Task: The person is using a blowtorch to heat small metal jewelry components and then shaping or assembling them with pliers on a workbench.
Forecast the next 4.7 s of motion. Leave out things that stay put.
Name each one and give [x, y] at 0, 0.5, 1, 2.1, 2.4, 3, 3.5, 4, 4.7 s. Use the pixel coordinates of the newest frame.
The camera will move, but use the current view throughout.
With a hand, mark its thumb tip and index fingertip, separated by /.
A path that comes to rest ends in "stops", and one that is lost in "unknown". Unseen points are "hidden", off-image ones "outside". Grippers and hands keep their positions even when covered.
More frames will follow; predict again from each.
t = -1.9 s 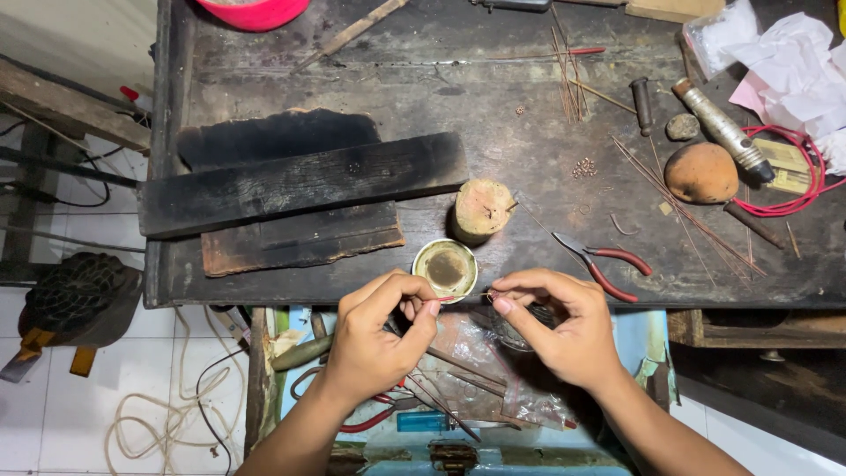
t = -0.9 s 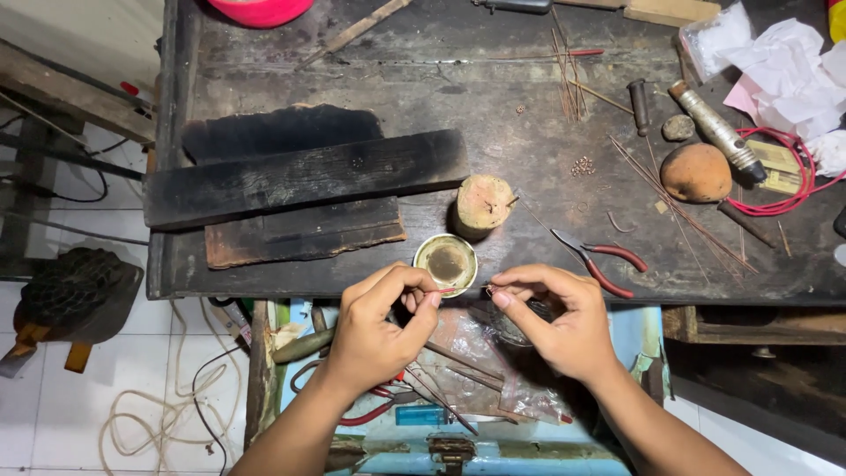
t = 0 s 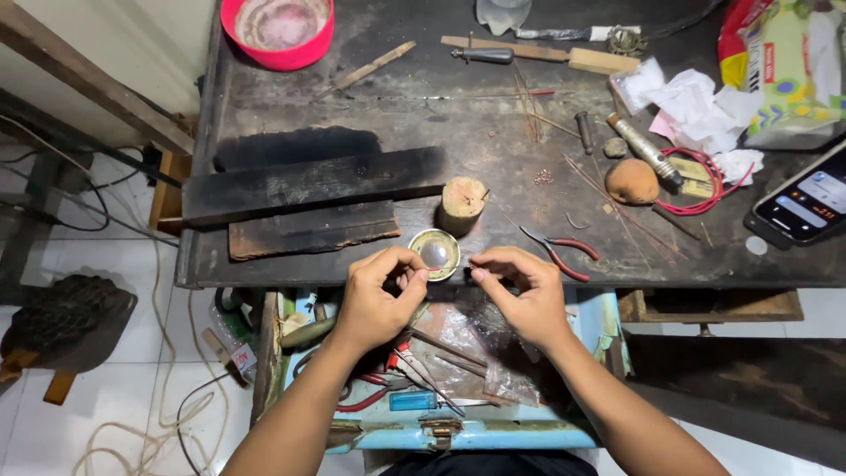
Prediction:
left hand: [425, 272]/[423, 276] [419, 271]/[417, 272] [420, 258]/[418, 260] [426, 259]/[427, 259] stops
right hand: [473, 272]/[474, 260] [479, 267]/[481, 259] [471, 258]/[474, 253] stops

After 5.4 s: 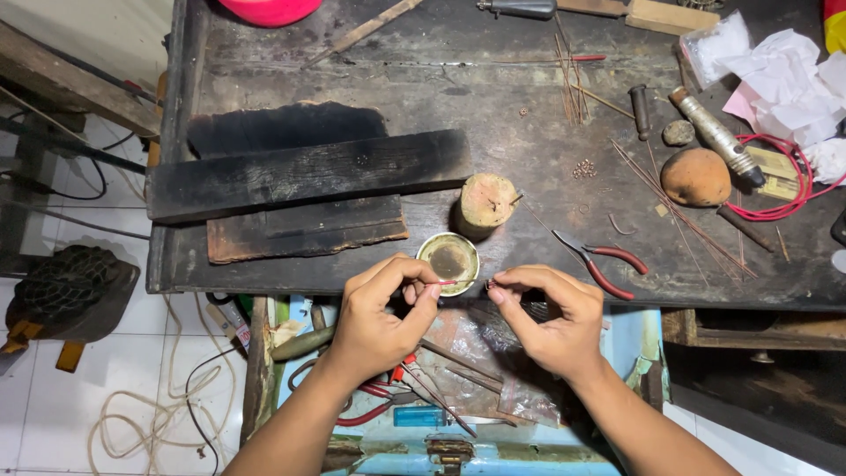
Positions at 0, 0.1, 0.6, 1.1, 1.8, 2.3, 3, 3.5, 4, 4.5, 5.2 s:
thin red-handled applicator stick: [451, 282] [451, 282] [444, 278] [435, 270] [436, 272] [438, 274] [449, 286] stops
left hand: [436, 285]/[439, 285] [436, 285]/[439, 285] [428, 281]/[428, 284] [416, 272]/[416, 279] [421, 276]/[421, 283] [420, 275]/[419, 284] [436, 286]/[438, 291] stops

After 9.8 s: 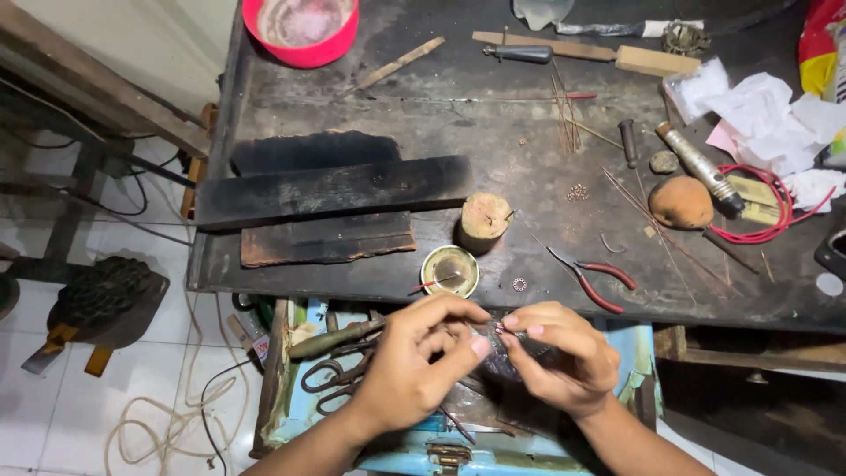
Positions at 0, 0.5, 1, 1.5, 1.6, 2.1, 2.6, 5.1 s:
small beaded metal jewelry piece: [498, 327] [505, 333] hidden hidden hidden hidden hidden [381, 175]
light blue tool drawer: [460, 394] [460, 394] [460, 394] [460, 394] [460, 394] [460, 394] [460, 394] [465, 328]
left hand: [480, 350]/[488, 325] [499, 352]/[506, 336] [387, 242]/[387, 235] [356, 179]/[356, 167] [358, 181]/[360, 167] [359, 183]/[361, 172] [358, 183]/[360, 172] [180, 200]/[183, 181]
right hand: [504, 340]/[535, 329] [509, 347]/[542, 337] [512, 335]/[547, 316] [500, 332]/[521, 303] [500, 332]/[520, 303] [498, 331]/[516, 300] [496, 332]/[513, 301] [466, 356]/[457, 357]

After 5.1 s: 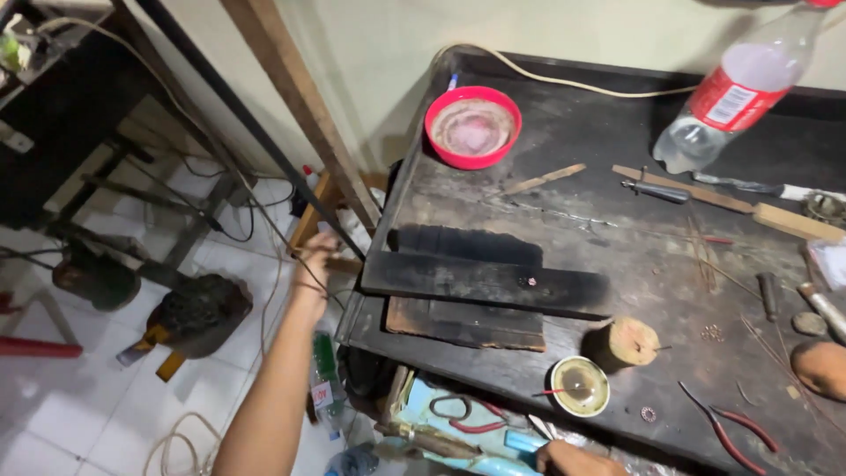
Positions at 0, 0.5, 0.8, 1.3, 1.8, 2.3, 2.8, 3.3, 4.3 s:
metal blowtorch with hose: hidden [288, 235] [157, 339] [314, 429] [517, 408] [603, 418] [575, 416] [563, 418] [487, 375]
blue lighter: [525, 442] [525, 442] [525, 442] [525, 442] [525, 442] [528, 445] [518, 401] [554, 367] [513, 458]
light blue tool drawer: [549, 439] [549, 438] [554, 439] [560, 455] stops
left hand: [327, 249]/[331, 234] [292, 235]/[299, 237] [199, 368]/[209, 367] outside/[415, 475] [515, 441]/[524, 428] [520, 458]/[509, 438] [517, 378]/[541, 400] [533, 339]/[564, 379] [481, 442]/[471, 394]
right hand: [555, 473]/[544, 471] outside/[541, 459] outside/[514, 459] outside outside outside/[579, 461] outside/[592, 448] outside/[574, 453] outside/[523, 431]

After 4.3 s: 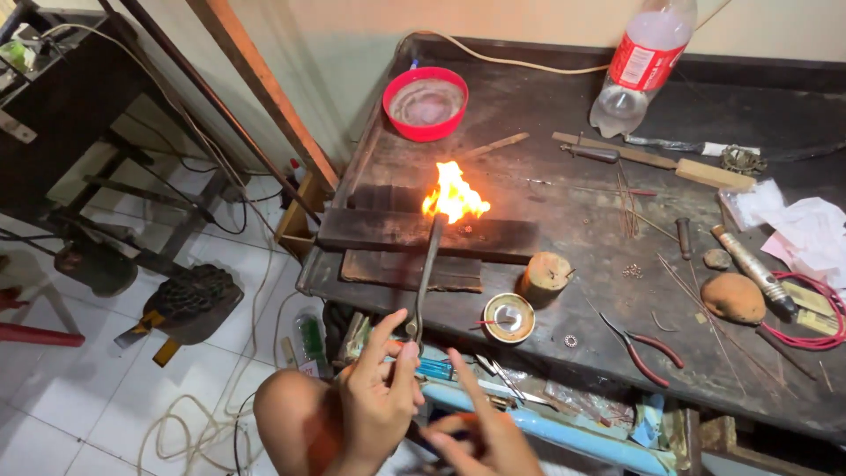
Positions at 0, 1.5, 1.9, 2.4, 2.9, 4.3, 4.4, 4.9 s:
metal blowtorch with hose: [420, 301] [430, 318] [431, 316] [438, 314] [441, 307] [421, 309] [438, 311] [425, 300]
left hand: [414, 357]/[406, 317] [423, 375]/[412, 341] [424, 373]/[414, 338] [430, 376]/[423, 342] [432, 367]/[426, 335] [414, 364]/[409, 330] [428, 373]/[424, 341] [413, 364]/[414, 335]
right hand: [436, 445]/[459, 357] [579, 392]/[574, 381] [581, 387]/[575, 377] [576, 388]/[571, 376] [576, 386]/[570, 375] [579, 385]/[575, 375] stops

